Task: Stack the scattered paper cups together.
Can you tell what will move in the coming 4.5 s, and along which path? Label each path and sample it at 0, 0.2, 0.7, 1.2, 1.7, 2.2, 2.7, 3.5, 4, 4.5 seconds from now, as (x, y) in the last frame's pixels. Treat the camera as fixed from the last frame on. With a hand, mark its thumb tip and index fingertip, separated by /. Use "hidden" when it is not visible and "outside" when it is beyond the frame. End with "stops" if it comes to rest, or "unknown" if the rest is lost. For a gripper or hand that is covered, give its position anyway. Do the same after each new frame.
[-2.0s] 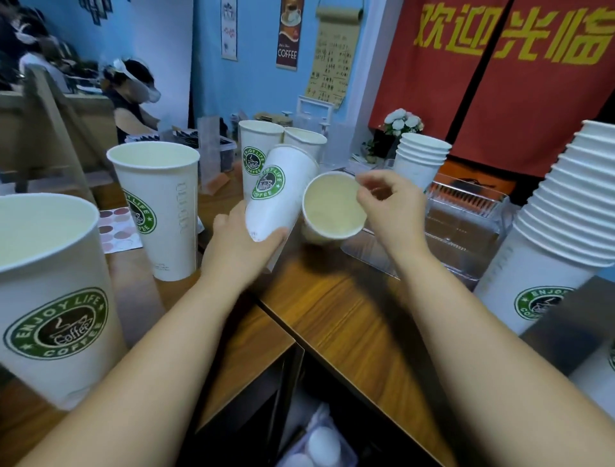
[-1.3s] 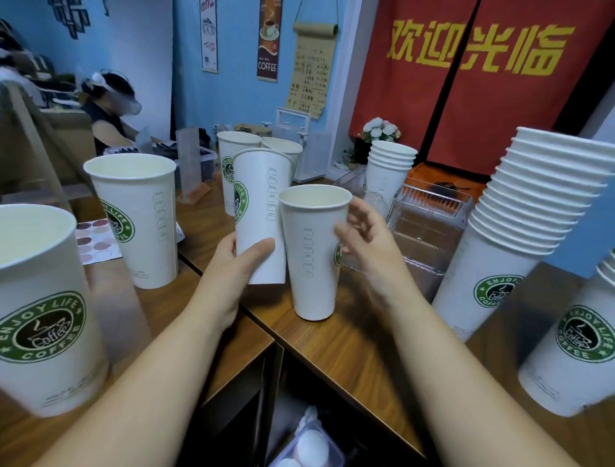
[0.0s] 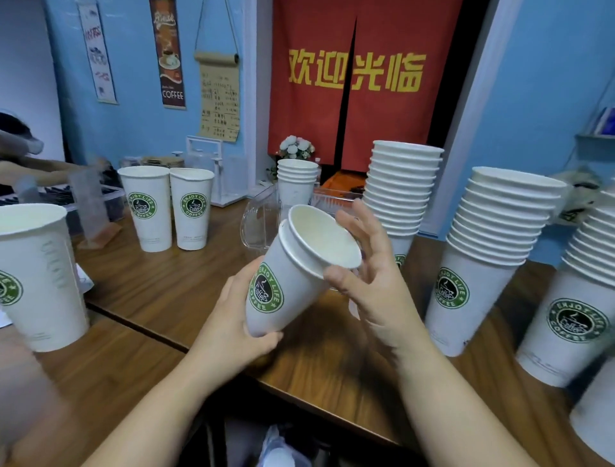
white paper coffee cup: (283, 284) (330, 291) (408, 316) (418, 304) stops
white paper coffee cup: (322, 241) (360, 242) (424, 253) stops
white paper coffee cup: (149, 208) (149, 208) (149, 208) (149, 208) (149, 208) (147, 197) (147, 202) (209, 232) (247, 254) (250, 264)
paper cup with dented rim: (192, 208) (192, 208) (192, 208) (192, 208) (192, 208) (186, 200) (187, 197) (263, 192) (309, 161) (267, 213)
left hand: (287, 337)/(276, 255) (332, 347)/(315, 261) (360, 352)/(375, 311) (350, 346)/(362, 309) (165, 282)/(154, 253) (165, 216)/(132, 212) (175, 215)/(127, 204) (238, 253)/(207, 219) (255, 293)/(243, 237) (266, 299)/(252, 244)
right hand: (311, 281)/(346, 205) (340, 305)/(383, 231) (378, 342)/(413, 295) (388, 368)/(412, 360) (189, 297)/(203, 276) (185, 206)/(217, 191) (168, 211)/(202, 198) (256, 186)/(263, 182) (292, 168)/(324, 151) (269, 218)/(277, 192)

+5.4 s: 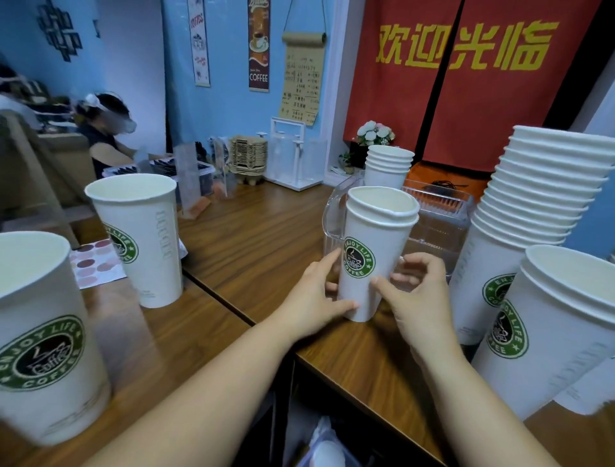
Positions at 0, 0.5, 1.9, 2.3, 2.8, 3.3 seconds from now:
white paper coffee cup: (40, 337) (40, 337) (217, 244) (330, 202) (437, 136) (450, 127)
white paper coffee cup: (144, 241) (144, 241) (346, 94) (404, 142) (597, 67) (537, 43)
left hand: (358, 304)/(346, 244) (235, 333)/(230, 302) (215, 297)/(168, 223) (336, 251)/(309, 165) (435, 189)/(376, 68) (403, 256)/(362, 188)
right hand: (369, 277)/(398, 257) (209, 287)/(231, 247) (310, 133)/(320, 110) (425, 142)/(445, 99) (536, 95)/(543, 76) (483, 73)/(571, 9)

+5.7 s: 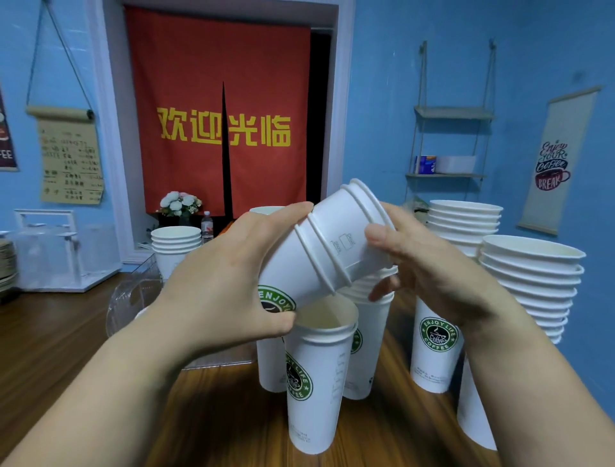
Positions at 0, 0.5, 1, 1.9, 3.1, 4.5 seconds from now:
white paper coffee cup: (317, 385) (317, 385) (317, 385) (310, 391) (295, 417) (310, 403)
white paper coffee cup: hidden hidden (284, 283) (296, 243) (307, 333) hidden
paper cup with dented rim: hidden hidden (328, 246) (285, 161) (304, 322) hidden
white paper coffee cup: (341, 239) (341, 237) (340, 235) (283, 138) (305, 304) (304, 284)
white paper coffee cup: (373, 207) (368, 213) (363, 218) (281, 110) (308, 271) (304, 244)

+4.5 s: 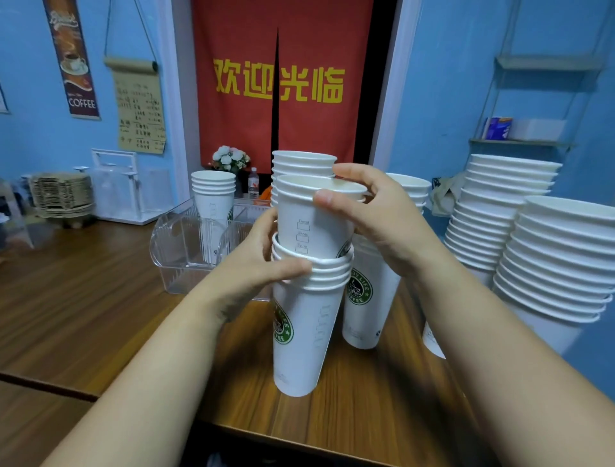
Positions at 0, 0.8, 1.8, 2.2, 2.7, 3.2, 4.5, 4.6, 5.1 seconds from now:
white paper coffee cup: (304, 332) (301, 335) (305, 325) (284, 370) stops
white paper coffee cup: (314, 226) (306, 240) (310, 237) stops
white paper coffee cup: (320, 187) (305, 212) (312, 211) stops
short stack of paper cups: hidden hidden hidden hidden hidden hidden (170, 367) (215, 358) (222, 352)
stack of paper cups: hidden hidden hidden hidden hidden hidden (364, 139) (411, 123) (391, 103)
left hand: (314, 272)/(306, 208) (312, 267)/(291, 190) (304, 353)/(283, 285) (278, 364)/(267, 320) outside unknown
right hand: (304, 196)/(325, 164) (320, 206)/(306, 210) (314, 337)/(326, 299) (293, 374)/(298, 363) outside unknown

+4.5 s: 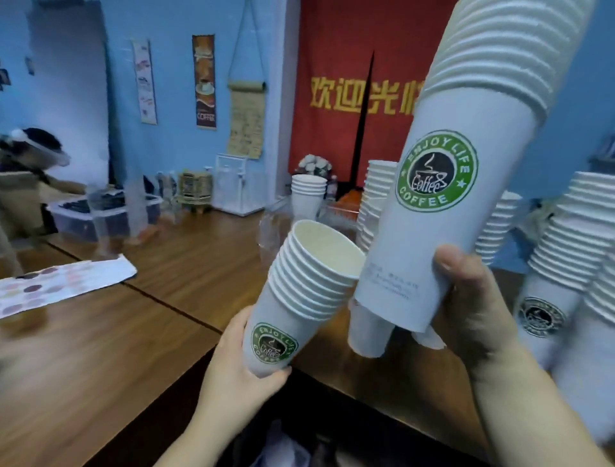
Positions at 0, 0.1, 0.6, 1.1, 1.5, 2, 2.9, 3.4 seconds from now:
short stack of paper cups: (298, 299) (322, 303) (337, 293) (288, 297) (292, 229) (297, 255) stops
stack of paper cups: (461, 154) (500, 143) (488, 129) (357, 175) (334, 94) (312, 157) (300, 165) (300, 165)
left hand: (295, 371)/(283, 311) (306, 372)/(303, 310) (317, 368)/(312, 288) (293, 375)/(279, 302) (299, 292)/(284, 240) (297, 305)/(283, 257) outside/(13, 396) outside
right hand: (448, 269)/(391, 213) (481, 236)/(423, 195) (387, 245)/(400, 201) (361, 205)/(364, 170) (289, 249)/(305, 220) (302, 285)/(310, 262) (100, 380)/(93, 361) outside

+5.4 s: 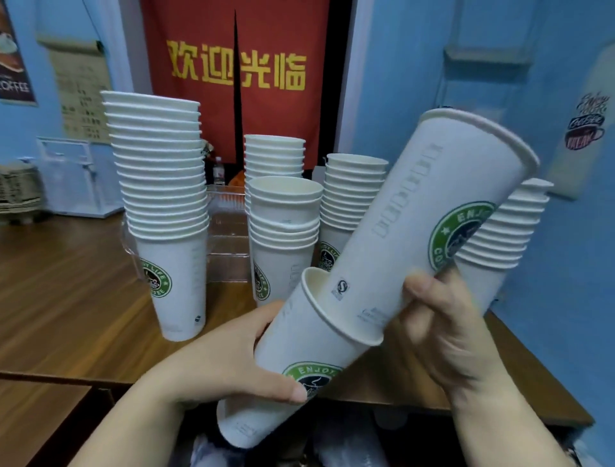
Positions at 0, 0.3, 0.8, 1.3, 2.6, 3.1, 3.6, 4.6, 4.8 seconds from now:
white paper coffee cup: (279, 272) (279, 272) (279, 272) (280, 295) (279, 295) (279, 295) (288, 305) (282, 306) (279, 309)
white paper coffee cup: (283, 212) (283, 212) (283, 212) (284, 211) (279, 216) (278, 214) (306, 225) (289, 223) (281, 225)
white paper coffee cup: (428, 217) (356, 252) (376, 194) (441, 44) (278, 164) (276, 163) (313, 170) hidden hidden
white paper coffee cup: (298, 361) (299, 346) (332, 278) (352, 115) (278, 184) (277, 182) (310, 190) hidden hidden
stack of paper cups: (348, 207) (348, 207) (348, 207) (348, 207) (348, 207) (352, 213) (446, 70) (294, 119) (286, 122)
left hand: (311, 400)/(324, 304) (317, 376)/(325, 294) (359, 322)/(342, 227) (320, 252)/(255, 168) (311, 260)/(241, 181) (307, 254)/(245, 178) (341, 261)/(291, 174) (318, 261)/(261, 176) (317, 265)/(261, 182)
right hand: (389, 269)/(380, 236) (420, 274)/(423, 189) (370, 281)/(363, 197) (391, 72)/(407, 72) (352, 228)/(400, 198) (335, 221)/(368, 196) (467, 52)/(431, 63) (306, 163)/(330, 116) (274, 230)/(304, 172)

